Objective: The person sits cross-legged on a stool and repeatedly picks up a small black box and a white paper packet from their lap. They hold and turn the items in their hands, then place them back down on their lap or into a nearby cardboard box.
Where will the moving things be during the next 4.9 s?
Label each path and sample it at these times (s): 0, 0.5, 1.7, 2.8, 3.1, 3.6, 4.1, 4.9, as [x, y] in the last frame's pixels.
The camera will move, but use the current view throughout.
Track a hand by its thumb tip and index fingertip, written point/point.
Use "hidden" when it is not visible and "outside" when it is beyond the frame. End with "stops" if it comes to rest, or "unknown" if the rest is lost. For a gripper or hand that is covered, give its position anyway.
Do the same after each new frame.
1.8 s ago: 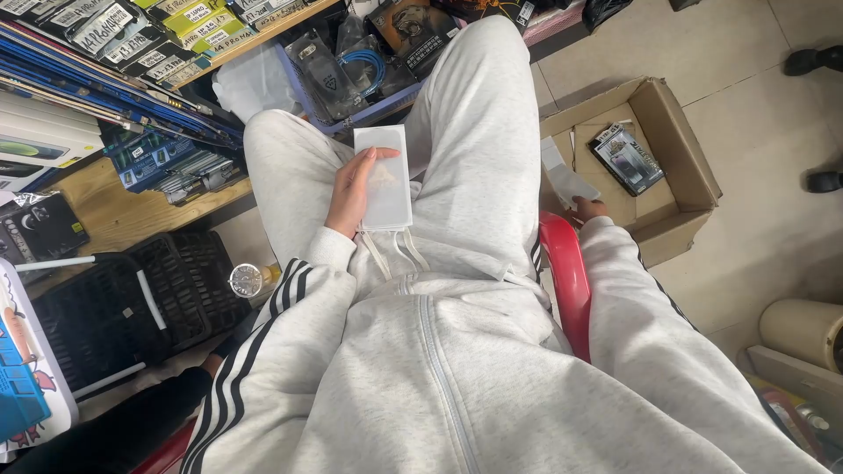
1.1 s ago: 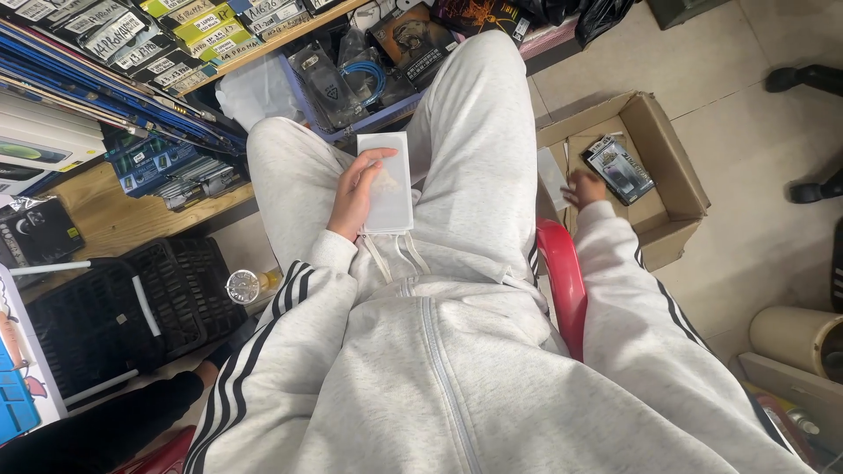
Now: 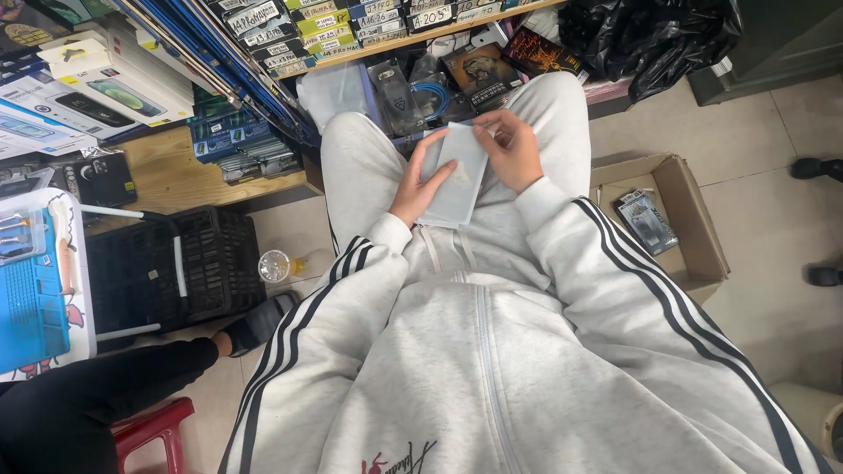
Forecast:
black screen protector with gold logo: hidden hidden [482, 117] [479, 127] [475, 126] [452, 111] [475, 127] [478, 128]
left hand: [454, 158]/[447, 127] [467, 167]/[465, 160] [467, 166]/[466, 166] [455, 160]/[462, 164] [451, 158]/[461, 155] [437, 142]/[445, 150] [459, 154]/[462, 162] [452, 161]/[462, 160]
right hand: [476, 129]/[474, 120] [481, 120]/[475, 132] [488, 109]/[487, 116] [491, 110]/[493, 101] [489, 114]/[492, 81] [450, 150]/[435, 142] [497, 109]/[493, 80] [479, 116]/[462, 101]

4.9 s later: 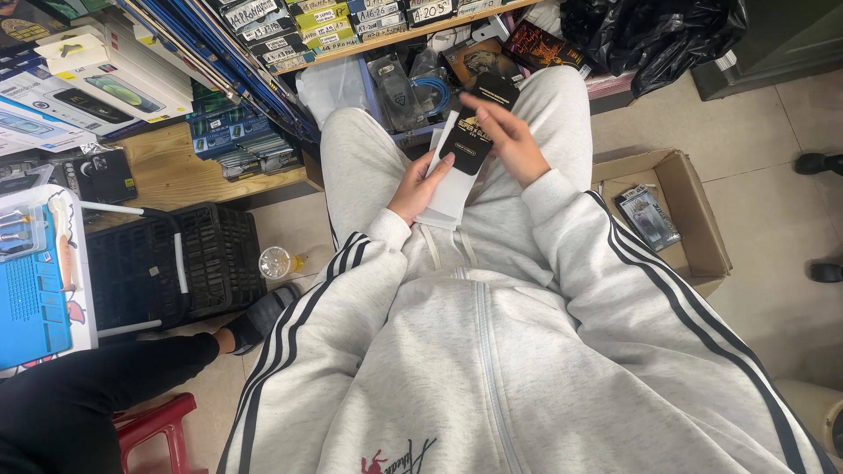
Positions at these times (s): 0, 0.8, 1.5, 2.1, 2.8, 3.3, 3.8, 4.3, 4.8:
black screen protector with gold logo: [477, 124] [469, 115] [470, 119] [447, 104] [470, 118] [459, 113] [444, 103] [470, 117] [467, 117]
left hand: [451, 157]/[461, 156] [448, 148]/[455, 154] [447, 152]/[457, 150] [430, 140]/[438, 143] [445, 150]/[454, 154] [437, 146]/[448, 147] [430, 141]/[437, 140] [450, 149]/[458, 152] [450, 147]/[456, 152]
right hand: [478, 112]/[461, 97] [448, 144]/[429, 141] [478, 115]/[469, 85] [441, 147]/[425, 142] [490, 104]/[475, 88] [480, 116]/[468, 89] [445, 147]/[428, 149] [488, 108]/[485, 78] [464, 130]/[455, 99]

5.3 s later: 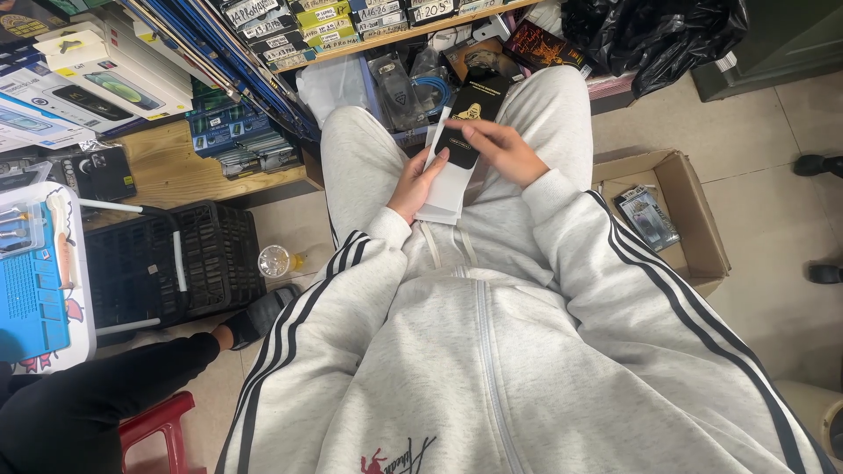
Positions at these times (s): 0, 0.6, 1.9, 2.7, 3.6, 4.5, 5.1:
left hand: [452, 147]/[457, 155] [451, 154]/[461, 154] [443, 148]/[453, 148] [437, 143]/[444, 139] [437, 142]/[443, 141] [446, 151]/[456, 152] [445, 145]/[454, 145]
right hand: [461, 122]/[442, 116] [478, 115]/[471, 83] [474, 121]/[464, 92] [463, 122]/[460, 153] [461, 128]/[445, 104] [489, 106]/[490, 72] [449, 150]/[433, 143]

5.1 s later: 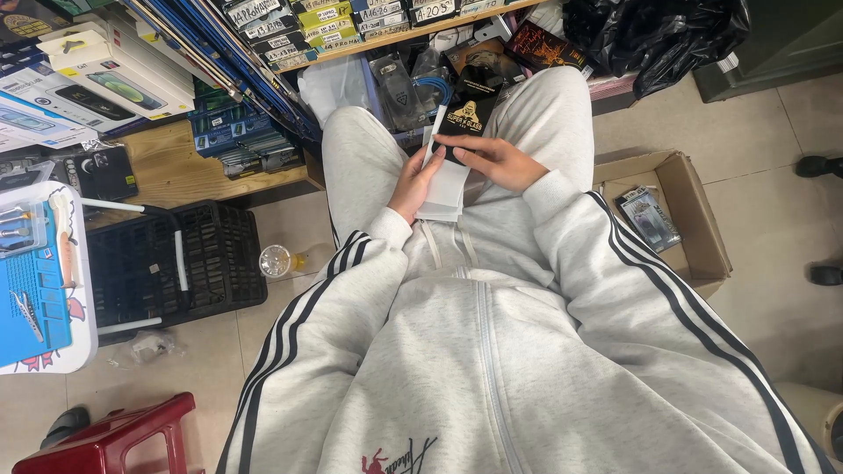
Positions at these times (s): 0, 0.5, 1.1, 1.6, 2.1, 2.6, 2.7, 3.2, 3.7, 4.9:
stack of white paper sleeves: [445, 178] [450, 183] [447, 180] [449, 183] [444, 176] [440, 175] [440, 175] [486, 172] [434, 162] [441, 151]
black screen protector with gold logo: [469, 116] [480, 127] [469, 117] [478, 125] [465, 116] [458, 112] [458, 114] [515, 108] [447, 97] [459, 85]
left hand: [446, 145]/[455, 145] [461, 153]/[465, 161] [449, 146]/[457, 146] [458, 151]/[465, 153] [446, 146]/[453, 142] [441, 144]/[448, 142] [441, 141]/[450, 140] [486, 139]/[499, 132] [426, 130]/[438, 126] [435, 121]/[446, 118]
right hand: [450, 149]/[434, 143] [487, 107]/[474, 84] [449, 152]/[433, 143] [487, 106]/[479, 75] [455, 139]/[437, 122] [465, 122]/[446, 118] [472, 112]/[455, 97] [532, 96]/[543, 55] [453, 104]/[450, 68] [464, 84]/[459, 50]

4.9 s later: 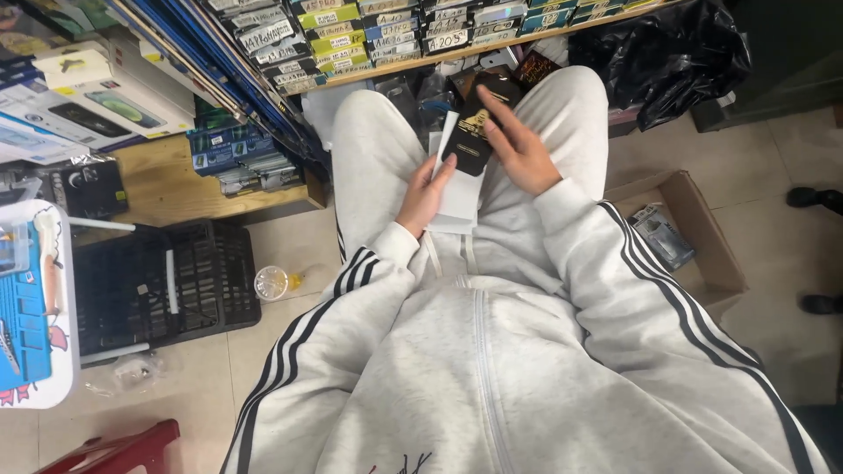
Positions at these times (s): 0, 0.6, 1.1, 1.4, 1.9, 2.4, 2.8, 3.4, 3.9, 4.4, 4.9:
stack of white paper sleeves: [457, 186] [452, 186] [452, 191] [450, 187] [456, 192] [451, 186] [452, 189] [446, 183] [453, 189] [440, 181] [446, 182]
black screen protector with gold logo: [479, 124] [474, 123] [474, 128] [473, 124] [485, 135] [472, 125] [478, 130] [462, 120] [478, 130] [454, 118] [460, 118]
left hand: [453, 157]/[463, 153] [454, 154]/[463, 147] [450, 157]/[463, 153] [448, 157]/[458, 145] [457, 162]/[469, 158] [452, 151]/[455, 142] [462, 152]/[466, 146] [442, 150]/[447, 137] [452, 159]/[463, 154] [438, 148]/[443, 138] [444, 148]/[449, 137]
right hand: [487, 125]/[481, 90] [472, 120]/[455, 114] [480, 131]/[467, 101] [462, 156]/[441, 150] [499, 114]/[494, 83] [461, 153]/[444, 144] [496, 118]/[493, 86] [459, 154]/[442, 151] [499, 114]/[501, 80] [459, 156]/[442, 146] [476, 140]/[457, 138]

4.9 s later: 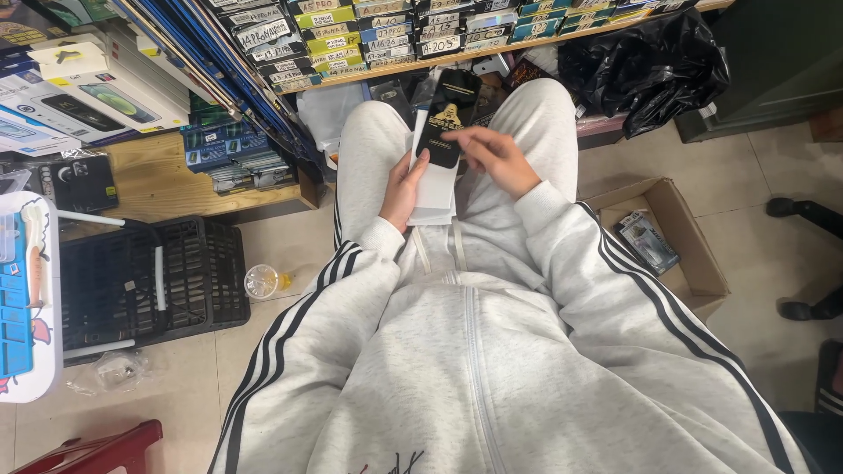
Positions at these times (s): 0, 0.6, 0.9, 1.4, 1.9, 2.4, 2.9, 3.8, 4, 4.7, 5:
black screen protector with gold logo: [448, 118] [462, 129] [452, 122] [470, 134] [464, 129] [470, 134] [458, 126] [466, 131] [458, 127] [470, 134] [452, 123]
left hand: [433, 147]/[437, 137] [437, 157]/[449, 158] [432, 149]/[439, 138] [451, 160]/[459, 159] [443, 155]/[452, 152] [451, 160]/[458, 158] [440, 150]/[448, 148] [439, 159]/[451, 155] [442, 151]/[449, 144] [447, 156]/[454, 150] [434, 148]/[440, 139]
right hand: [463, 139]/[445, 137] [470, 129]/[467, 93] [442, 157]/[424, 144] [483, 119]/[481, 85] [447, 150]/[433, 134] [475, 120]/[463, 95] [455, 144]/[442, 119] [478, 122]/[481, 85] [457, 136]/[444, 109] [487, 116]/[488, 84] [470, 129]/[457, 105]

